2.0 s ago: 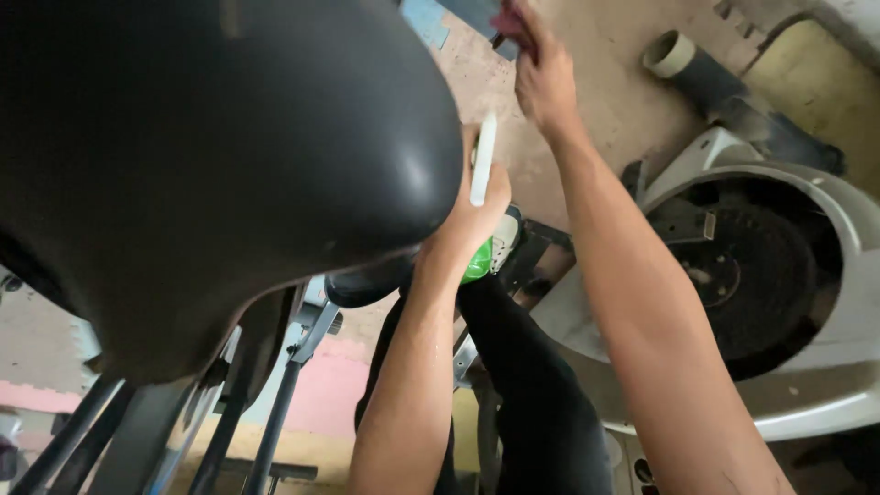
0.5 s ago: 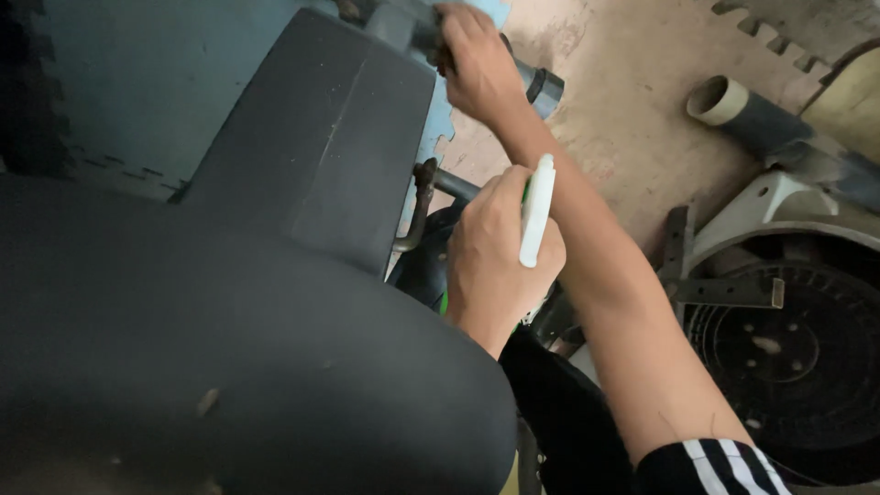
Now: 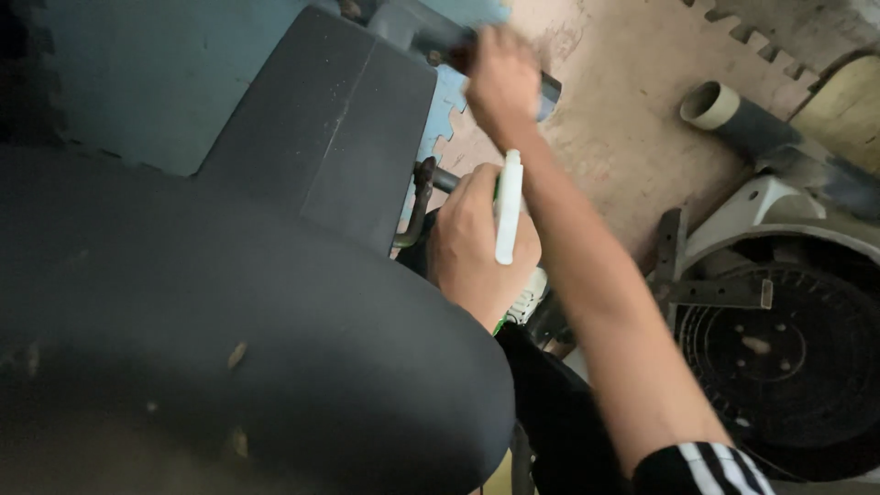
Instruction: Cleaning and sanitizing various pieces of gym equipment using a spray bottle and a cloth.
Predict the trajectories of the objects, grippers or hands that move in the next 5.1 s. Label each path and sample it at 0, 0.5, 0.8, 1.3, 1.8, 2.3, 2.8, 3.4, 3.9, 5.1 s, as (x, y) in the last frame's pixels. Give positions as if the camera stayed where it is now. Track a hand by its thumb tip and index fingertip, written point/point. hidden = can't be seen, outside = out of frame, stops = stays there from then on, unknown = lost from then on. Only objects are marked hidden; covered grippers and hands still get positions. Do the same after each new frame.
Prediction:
green spray bottle with white nozzle: (505, 241) (521, 254) (523, 255) (539, 289) outside outside outside outside outside outside
red, blue and grey cleaning cloth: (474, 49) (483, 50) (474, 47) (523, 107) (556, 319) outside outside outside outside (290, 418)
left hand: (511, 206)/(510, 191) (527, 219)/(524, 196) (530, 221)/(526, 198) (543, 257)/(536, 244) (502, 463)/(491, 427) outside outside outside outside outside
right hand: (481, 66)/(480, 32) (492, 61)/(468, 29) (479, 103)/(450, 70) (506, 157)/(503, 145) (572, 334)/(552, 300) outside outside outside outside (320, 412)/(312, 409)

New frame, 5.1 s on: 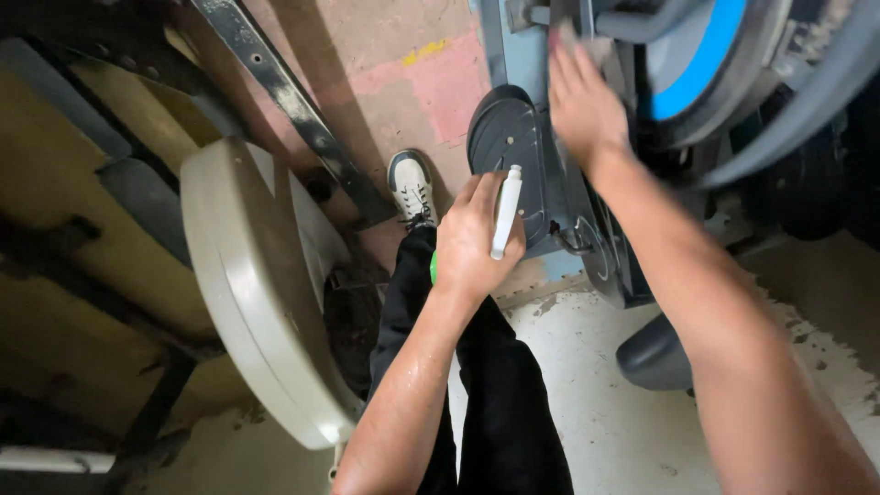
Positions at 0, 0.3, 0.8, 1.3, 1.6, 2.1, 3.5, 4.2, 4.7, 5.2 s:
green spray bottle with white nozzle: (490, 231) (465, 193) (464, 180) (444, 164) (452, 164) (459, 137) (457, 192) (432, 454) outside outside
red, blue and grey cleaning cloth: (575, 47) (577, 40) (580, 29) (583, 20) (557, 20) (565, 7) (547, 30) (572, 293) (624, 483) outside
left hand: (512, 217)/(506, 176) (480, 180)/(476, 141) (475, 165)/(471, 132) (456, 150)/(450, 116) (457, 152)/(449, 121) (461, 125)/(451, 94) (461, 183)/(453, 144) (440, 441)/(414, 402) outside outside
right hand: (558, 105)/(555, 70) (545, 28)/(549, 25) (553, 19)/(556, 6) (556, 38)/(552, 7) (536, 42)/(545, 9) (527, 35)/(527, 12) (532, 97)/(543, 69) (591, 309)/(576, 268) (637, 486)/(619, 449) outside

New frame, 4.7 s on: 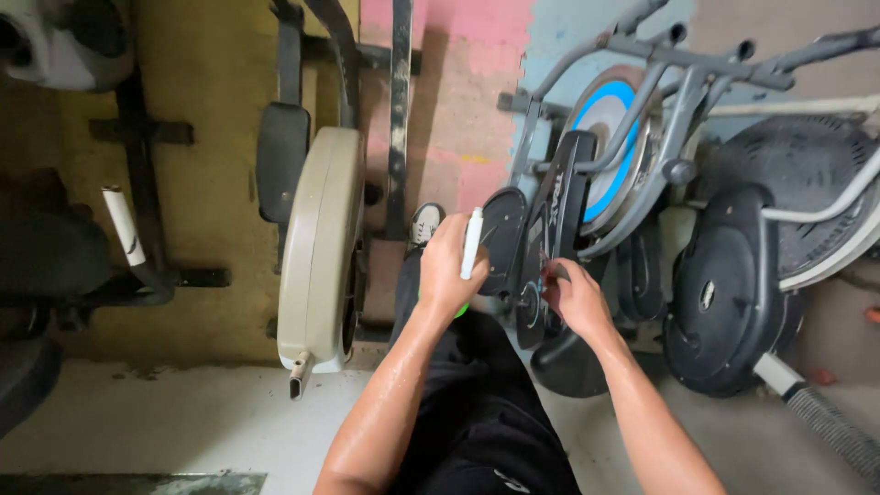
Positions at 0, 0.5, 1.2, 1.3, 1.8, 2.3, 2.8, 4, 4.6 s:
green spray bottle with white nozzle: (467, 264) (446, 295) (364, 230) (352, 202) (359, 74) (317, 211) (207, 21) outside outside
red, blue and grey cleaning cloth: (553, 283) (581, 292) (562, 212) (561, 196) (582, 60) (586, 88) (531, 6) outside outside
left hand: (477, 247)/(473, 225) (454, 268)/(453, 235) (366, 197)/(366, 161) (356, 163)/(355, 127) (366, 18)/outside (299, 155)/(284, 110) outside outside outside
right hand: (559, 280)/(556, 263) (592, 279)/(592, 258) (573, 198)/(573, 174) (573, 180)/(571, 158) (598, 44)/(586, 16) (609, 62)/(593, 45) outside outside outside

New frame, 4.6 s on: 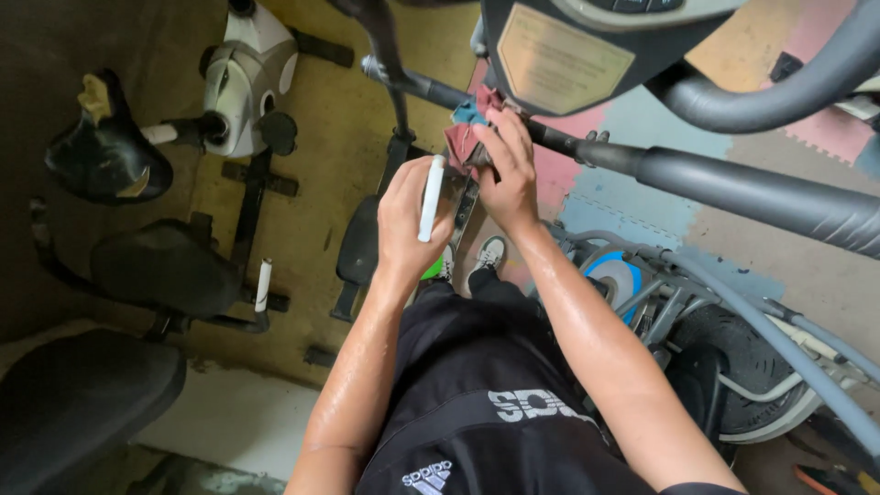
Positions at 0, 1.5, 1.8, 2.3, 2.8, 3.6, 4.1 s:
green spray bottle with white nozzle: (429, 223) (414, 244) (400, 247) (422, 237) (421, 242) (424, 250) (436, 247)
red, blue and grey cleaning cloth: (474, 132) (477, 121) (449, 137) (472, 148) (473, 101) (541, 131) (540, 124)
left hand: (436, 200)/(438, 161) (423, 224)/(417, 183) (406, 229)/(402, 188) (429, 220)/(428, 178) (429, 224)/(430, 184) (428, 234)/(434, 194) (443, 235)/(447, 196)
right hand: (488, 157)/(482, 128) (440, 143)/(444, 139) (456, 158)/(437, 144) (505, 171)/(477, 139) (496, 115)/(471, 88) (496, 163)/(525, 112) (508, 138)/(508, 114)

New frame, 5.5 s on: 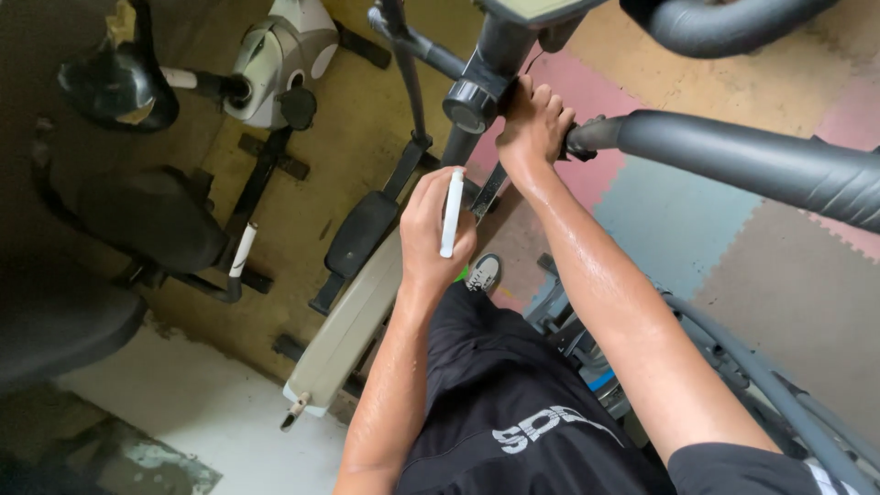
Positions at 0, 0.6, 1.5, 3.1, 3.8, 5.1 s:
green spray bottle with white nozzle: (451, 230) (437, 227) (437, 215) (399, 80) (356, 10) outside
red, blue and grey cleaning cloth: (536, 110) (540, 117) (472, 93) hidden outside outside
left hand: (458, 212)/(459, 170) (442, 206)/(441, 165) (445, 204)/(451, 154) (416, 55)/outside outside outside
right hand: (519, 131)/(522, 95) (523, 128)/(524, 88) (440, 124)/(440, 110) unknown

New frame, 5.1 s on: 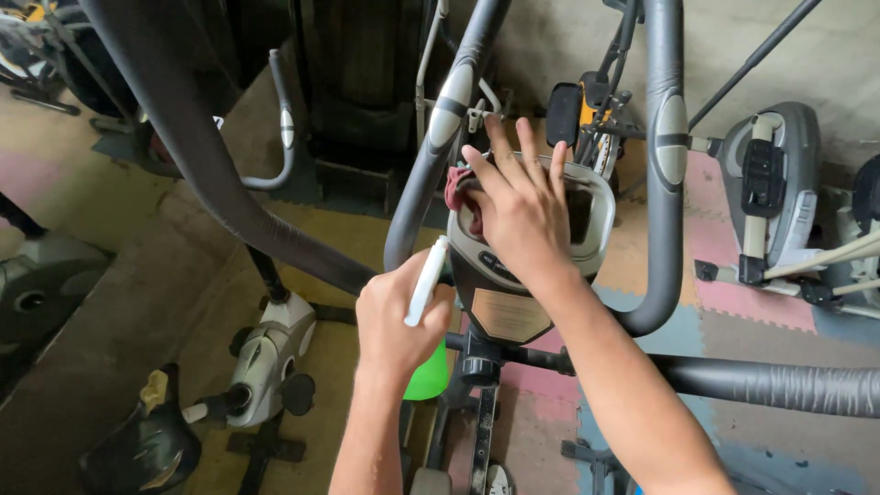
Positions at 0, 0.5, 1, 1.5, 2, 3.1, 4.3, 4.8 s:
green spray bottle with white nozzle: (426, 319) (424, 323) (431, 317) (432, 328) (520, 394) (601, 371) (569, 481) (578, 489)
red, blue and grey cleaning cloth: (481, 195) (542, 239) (537, 165) (518, 289) (647, 340) (655, 309) (665, 397) (648, 361)
left hand: (438, 286)/(438, 266) (438, 289)/(437, 273) (442, 282)/(439, 259) (446, 292)/(444, 267) (533, 364)/(539, 328) (616, 342)/(615, 279) (584, 456)/(586, 403) (591, 460)/(595, 416)
right hand: (475, 199)/(466, 158) (537, 250)/(566, 200) (512, 190)/(528, 143) (474, 323)/(457, 278) (646, 363)/(648, 329) (644, 299)/(699, 256) (613, 427)/(608, 413) (576, 365)/(605, 359)

